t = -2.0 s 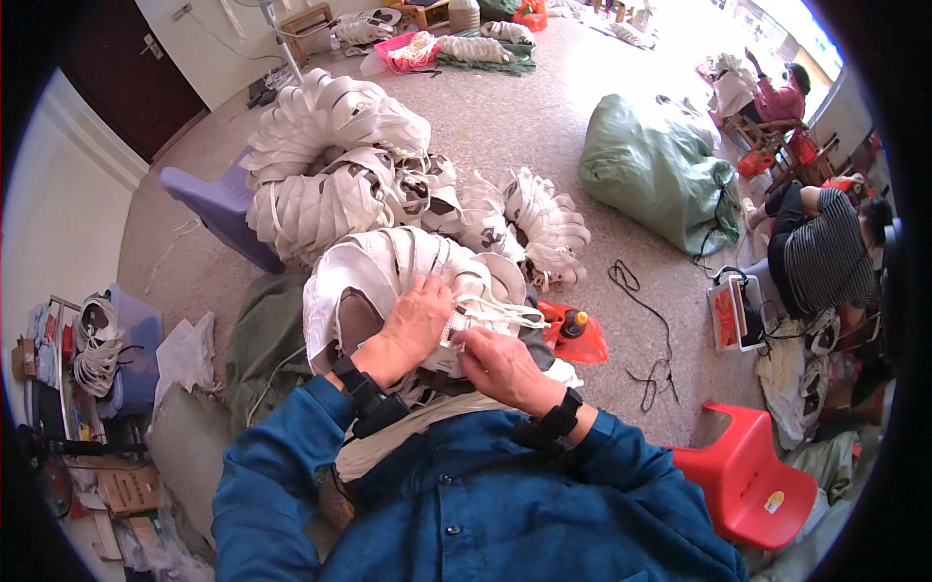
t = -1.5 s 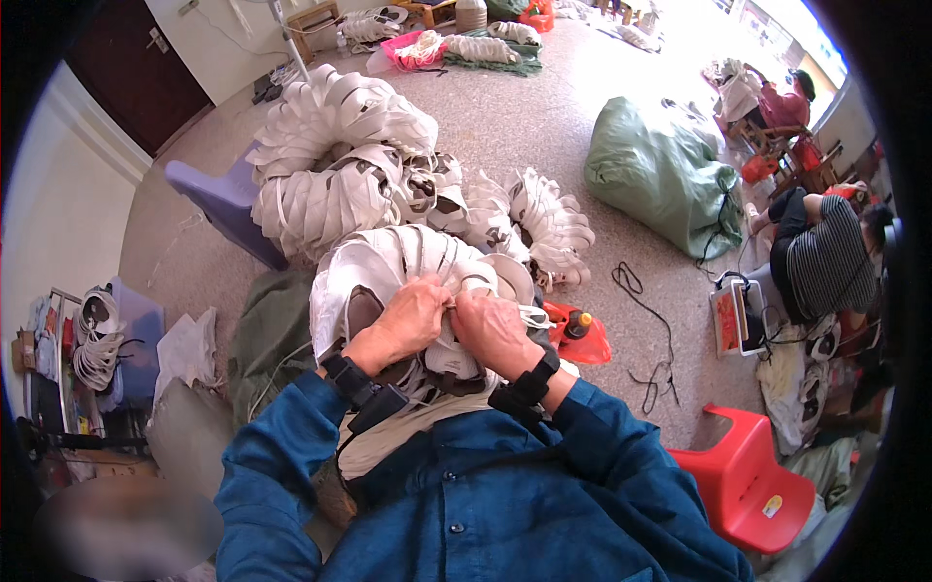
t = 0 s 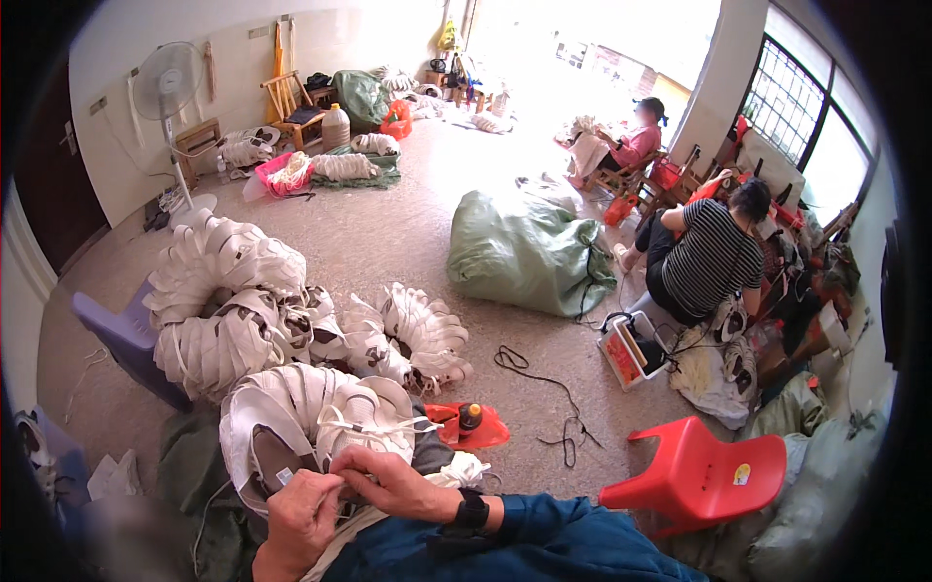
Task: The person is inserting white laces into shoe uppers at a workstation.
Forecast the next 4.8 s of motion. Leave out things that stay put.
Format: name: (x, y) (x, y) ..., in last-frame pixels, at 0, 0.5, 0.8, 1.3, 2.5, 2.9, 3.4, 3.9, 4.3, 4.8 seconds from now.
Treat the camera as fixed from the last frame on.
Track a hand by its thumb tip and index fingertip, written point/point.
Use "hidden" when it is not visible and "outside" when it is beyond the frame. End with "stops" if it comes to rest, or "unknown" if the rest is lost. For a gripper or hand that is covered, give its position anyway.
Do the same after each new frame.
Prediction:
white flat shoelace: (364, 429) (359, 431) (360, 429) (353, 436) (340, 479) (374, 444) (362, 442) (361, 442) (352, 425) (352, 428)
left hand: (338, 490)/(340, 481) (335, 486)/(328, 469) (337, 490)/(335, 485) (360, 489)/(363, 485) (387, 473)/(350, 432) (403, 500)/(398, 495) (390, 487)/(384, 479) (391, 488)/(385, 480) (391, 489)/(385, 484) (389, 482)/(380, 477)
right hand: (345, 474)/(338, 466) (348, 476)/(341, 465) (350, 489)/(344, 481) (380, 493)/(373, 486) (325, 574)/(306, 562) (411, 414)/(405, 416) (359, 414)/(362, 411) (356, 415)/(359, 413) (343, 390)/(351, 392) (368, 414)/(372, 409)

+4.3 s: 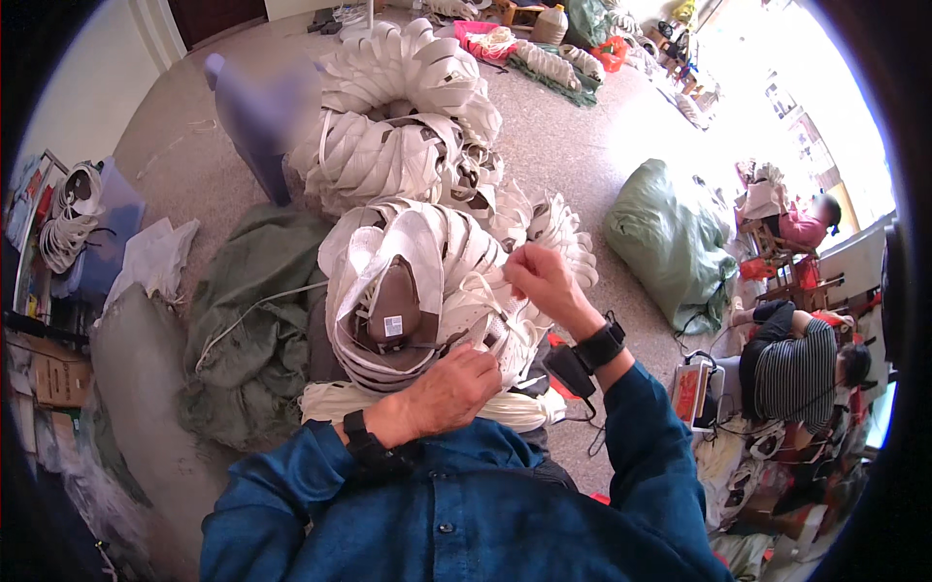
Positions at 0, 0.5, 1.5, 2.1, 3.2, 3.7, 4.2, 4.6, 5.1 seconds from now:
white flat shoelace: (495, 308) (504, 311) (514, 308) (556, 392) (522, 396) (514, 392) (526, 364) (552, 356) (552, 370)
left hand: (492, 393)/(490, 385) (503, 387)/(497, 377) (500, 376)/(486, 375) (480, 489)/(459, 514) (497, 481)/(476, 496) (486, 479)/(467, 494) (501, 418)/(486, 411) (499, 383)/(487, 382) (472, 409)/(464, 434)
right hand: (506, 268)/(510, 275) (511, 305)/(516, 302) (512, 291)/(522, 285) (511, 285)/(524, 275) (521, 324)/(515, 318) (520, 340)/(513, 338) (499, 434)/(482, 407) (546, 346)/(535, 343) (510, 291)/(517, 281)

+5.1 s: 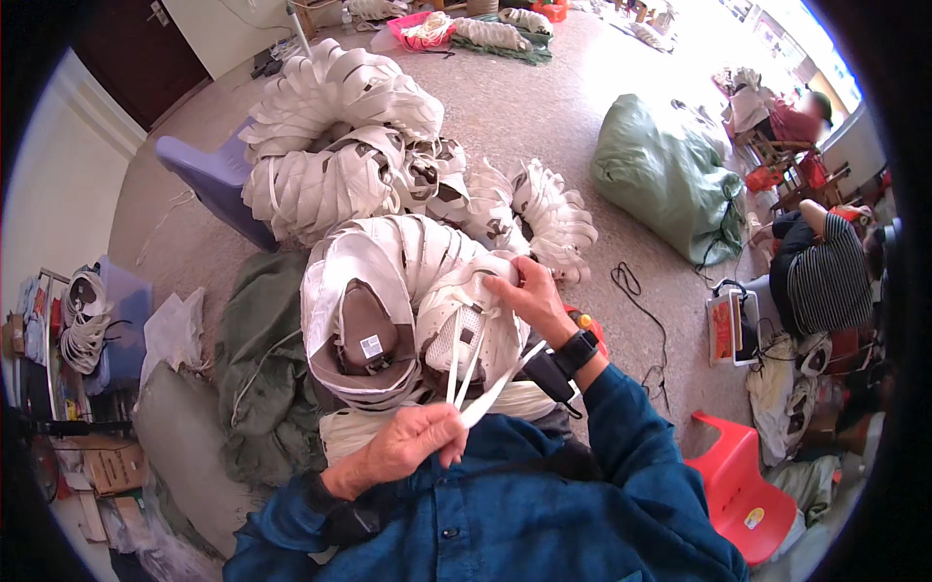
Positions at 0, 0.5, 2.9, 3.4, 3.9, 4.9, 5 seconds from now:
white flat shoelace: (460, 387) (431, 433) (213, 302) (213, 302) (213, 302) (449, 335) (450, 334)
white shoe upper with mesh tongue: (467, 323) (469, 325) (253, 240) (253, 240) (253, 240) (464, 334) (466, 332)
left hand: (455, 416)/(457, 441) (418, 482)/(422, 508) unknown

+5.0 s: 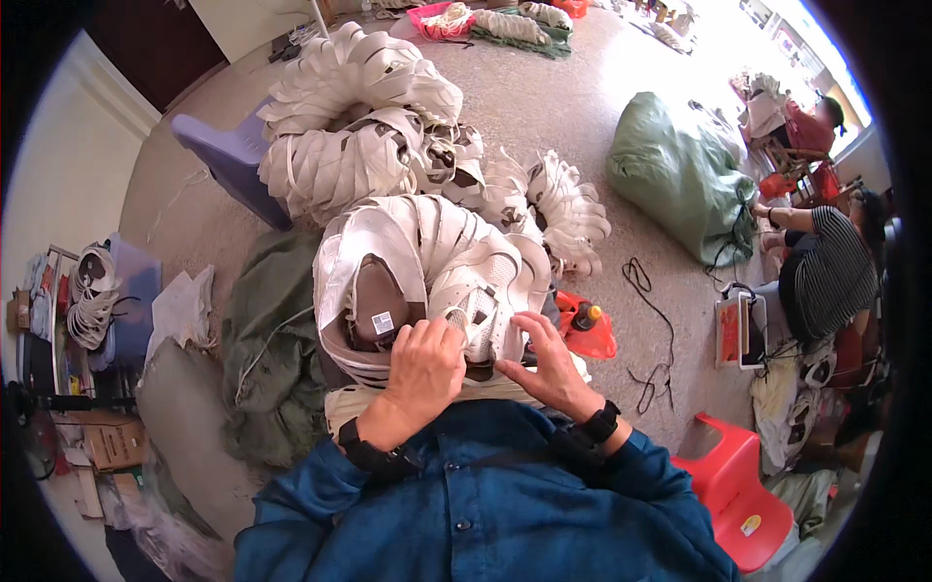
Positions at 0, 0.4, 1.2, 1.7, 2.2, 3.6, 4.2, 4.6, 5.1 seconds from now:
white flat shoelace: (460, 313) (462, 342) (466, 361) (469, 414) (479, 416) (501, 363) (463, 296) (458, 298) (526, 333)
left hand: (466, 353)/(454, 342) (448, 367)/(454, 359) (463, 428)/(486, 397) (449, 572)/(508, 566) outside (459, 309)/(471, 308) (442, 307)/(432, 311) (424, 294)/(413, 304) (478, 307)/(484, 293)
right hand: (501, 365)/(518, 322) (498, 359)/(514, 311) (533, 346)/(527, 340) (524, 335)/(511, 332) (488, 307)/(469, 305) (561, 376)/(547, 391) (487, 294)/(497, 293) (517, 325)/(521, 327) (565, 360)/(572, 376)

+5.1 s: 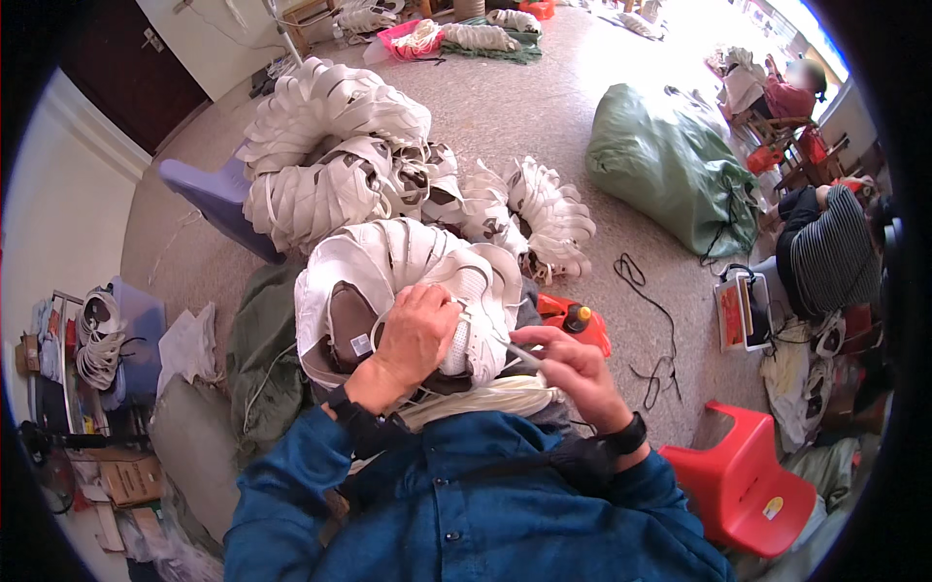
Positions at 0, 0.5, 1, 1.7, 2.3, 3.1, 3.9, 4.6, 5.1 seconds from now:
white flat shoelace: (502, 343) (572, 334) (590, 362) (440, 316) (434, 315) (372, 323) (474, 320) (468, 318) (343, 373)
left hand: (454, 323)/(458, 308) (446, 307)/(451, 301) (456, 335)/(459, 324) (485, 353)/(475, 329) (477, 342)/(479, 322) (300, 330)/(316, 344) (466, 327)/(469, 305) (453, 323)/(448, 327) (184, 417)/(205, 443)
right hand: (541, 367)/(551, 382) (715, 329)/(707, 352) (723, 385)/(716, 387) (490, 329)/(489, 332) (495, 330)/(498, 328) (488, 330)/(495, 311) (493, 331)/(494, 317) (476, 335)/(492, 338) (477, 331)/(483, 309)

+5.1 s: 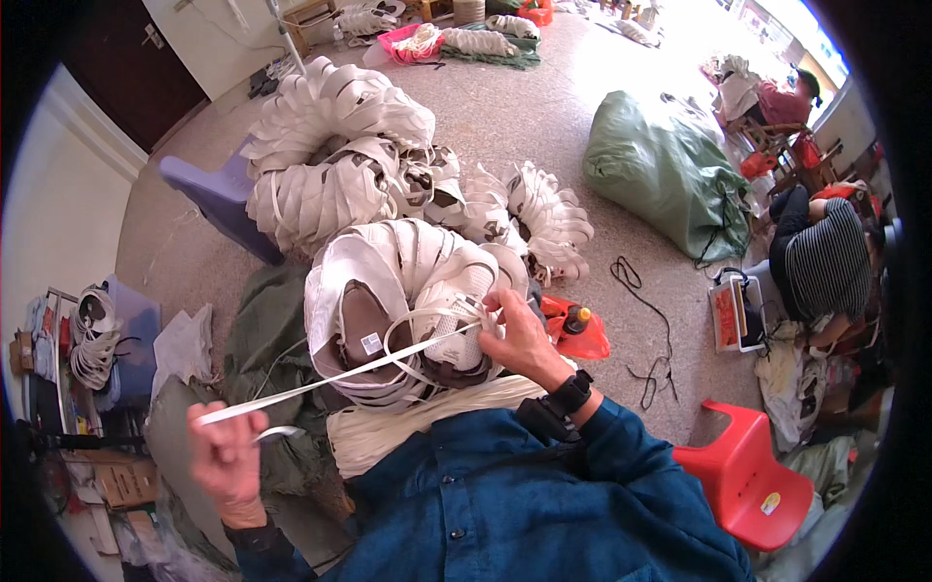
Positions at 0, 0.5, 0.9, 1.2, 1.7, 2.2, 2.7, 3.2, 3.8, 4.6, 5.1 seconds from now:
white flat shoelace: (357, 370) (470, 314) (458, 314) (440, 316) (460, 322) (455, 329) (477, 299) (521, 306) (494, 312) (487, 310) (452, 299)
left hand: (193, 416)/(213, 443) (450, 322)/(457, 304) (443, 318)/(439, 332) (415, 319)/(408, 330) (432, 329)/(448, 308) (443, 340)/(445, 343) (392, 315)/(396, 326) (433, 291)/(426, 293) (444, 289)/(446, 292) (453, 306)/(449, 294) (431, 303)/(432, 299)
right hand: (484, 330)/(489, 308) (482, 348)/(491, 310) (486, 352)/(488, 311) (481, 328)/(481, 308) (481, 331)/(474, 311) (464, 321)/(469, 311) (556, 266)/(544, 275) (636, 303)/(619, 309) (579, 337)/(579, 329) (488, 359)/(486, 315) (468, 322)/(468, 309)

